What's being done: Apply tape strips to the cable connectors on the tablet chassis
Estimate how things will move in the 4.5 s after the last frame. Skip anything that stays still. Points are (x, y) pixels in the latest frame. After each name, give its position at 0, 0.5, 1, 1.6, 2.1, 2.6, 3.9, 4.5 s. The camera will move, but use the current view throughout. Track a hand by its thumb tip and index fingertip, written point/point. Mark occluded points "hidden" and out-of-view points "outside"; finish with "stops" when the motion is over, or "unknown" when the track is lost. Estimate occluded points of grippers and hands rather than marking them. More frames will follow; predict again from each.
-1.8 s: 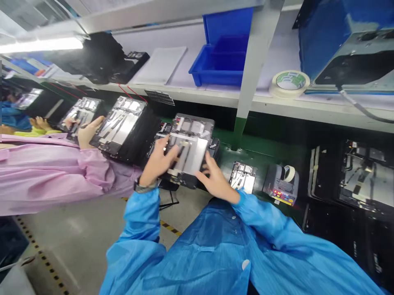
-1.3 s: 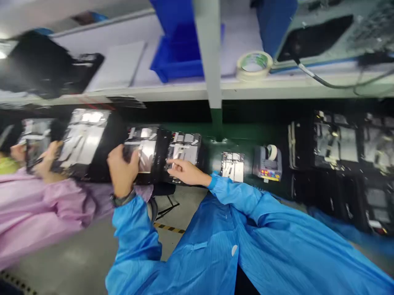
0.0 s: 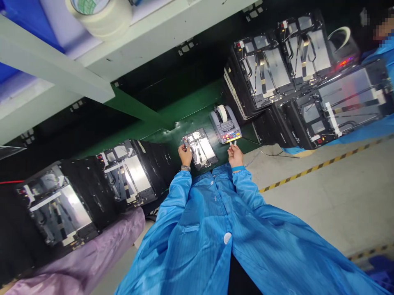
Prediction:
small white tape strip: (231, 143) (232, 144) (229, 145) (191, 114) (193, 110) (189, 117) (191, 121) (194, 121)
left hand: (188, 146)/(185, 145) (194, 141)/(187, 137) (200, 135)/(195, 131) stops
right hand: (231, 145)/(235, 146) (230, 144)/(235, 145) (230, 148)/(238, 140) (199, 129)/(193, 116) (199, 127)/(195, 111) (199, 132)/(192, 117) (203, 134)/(194, 121) (202, 135)/(196, 123)

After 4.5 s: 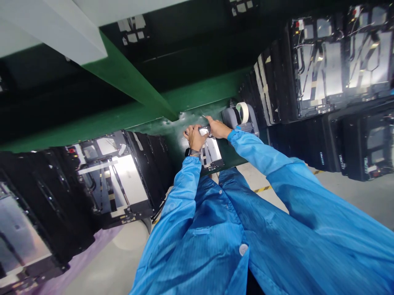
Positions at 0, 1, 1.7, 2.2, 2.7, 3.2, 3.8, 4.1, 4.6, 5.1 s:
small white tape strip: (204, 116) (205, 110) hidden hidden (189, 130) (183, 126) (187, 128) (189, 140) stops
left hand: (207, 133)/(202, 127) (207, 133)/(202, 128) (208, 133)/(202, 127) (187, 137)/(184, 133) (190, 144)/(189, 141) (191, 141)/(189, 141) (191, 141)/(188, 141) (190, 142)/(187, 140) (190, 142)/(189, 139) (191, 141)/(191, 137)
right hand: (212, 133)/(206, 118) (212, 134)/(207, 110) (215, 141)/(218, 126) (210, 143)/(214, 130) (197, 141)/(191, 130) (195, 138)/(185, 126) (196, 140)/(189, 129) (193, 151)/(192, 141) (196, 145)/(193, 141) (199, 142)/(193, 140)

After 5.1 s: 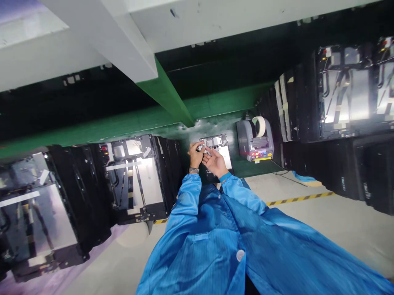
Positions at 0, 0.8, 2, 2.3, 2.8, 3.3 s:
tablet chassis with silver battery: (216, 154) (216, 154) (215, 156) (217, 157) (226, 171) outside
left hand: (203, 148)/(204, 144) (203, 147)/(205, 144) (209, 164)/(204, 158) (211, 166)/(205, 158) (201, 189)/(197, 173) outside
right hand: (212, 149)/(206, 147) (214, 149)/(208, 148) (227, 168)/(229, 160) (227, 168)/(229, 161) (250, 189)/(249, 176) (19, 259)/(56, 230)

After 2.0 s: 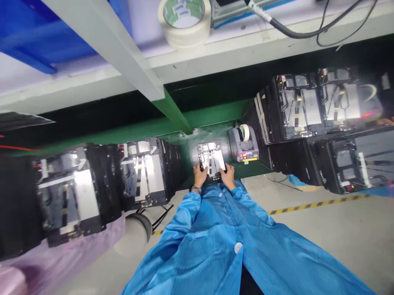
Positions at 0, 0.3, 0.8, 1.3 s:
tablet chassis with silver battery: (211, 160) (213, 160) (216, 165) (54, 200)
left hand: (206, 167)/(202, 162) (208, 168)/(202, 162) (196, 179)/(193, 167) (6, 220)/(8, 206)
right hand: (222, 170)/(224, 164) (222, 170)/(224, 164) (236, 181)/(237, 172) (73, 209)/(94, 195)

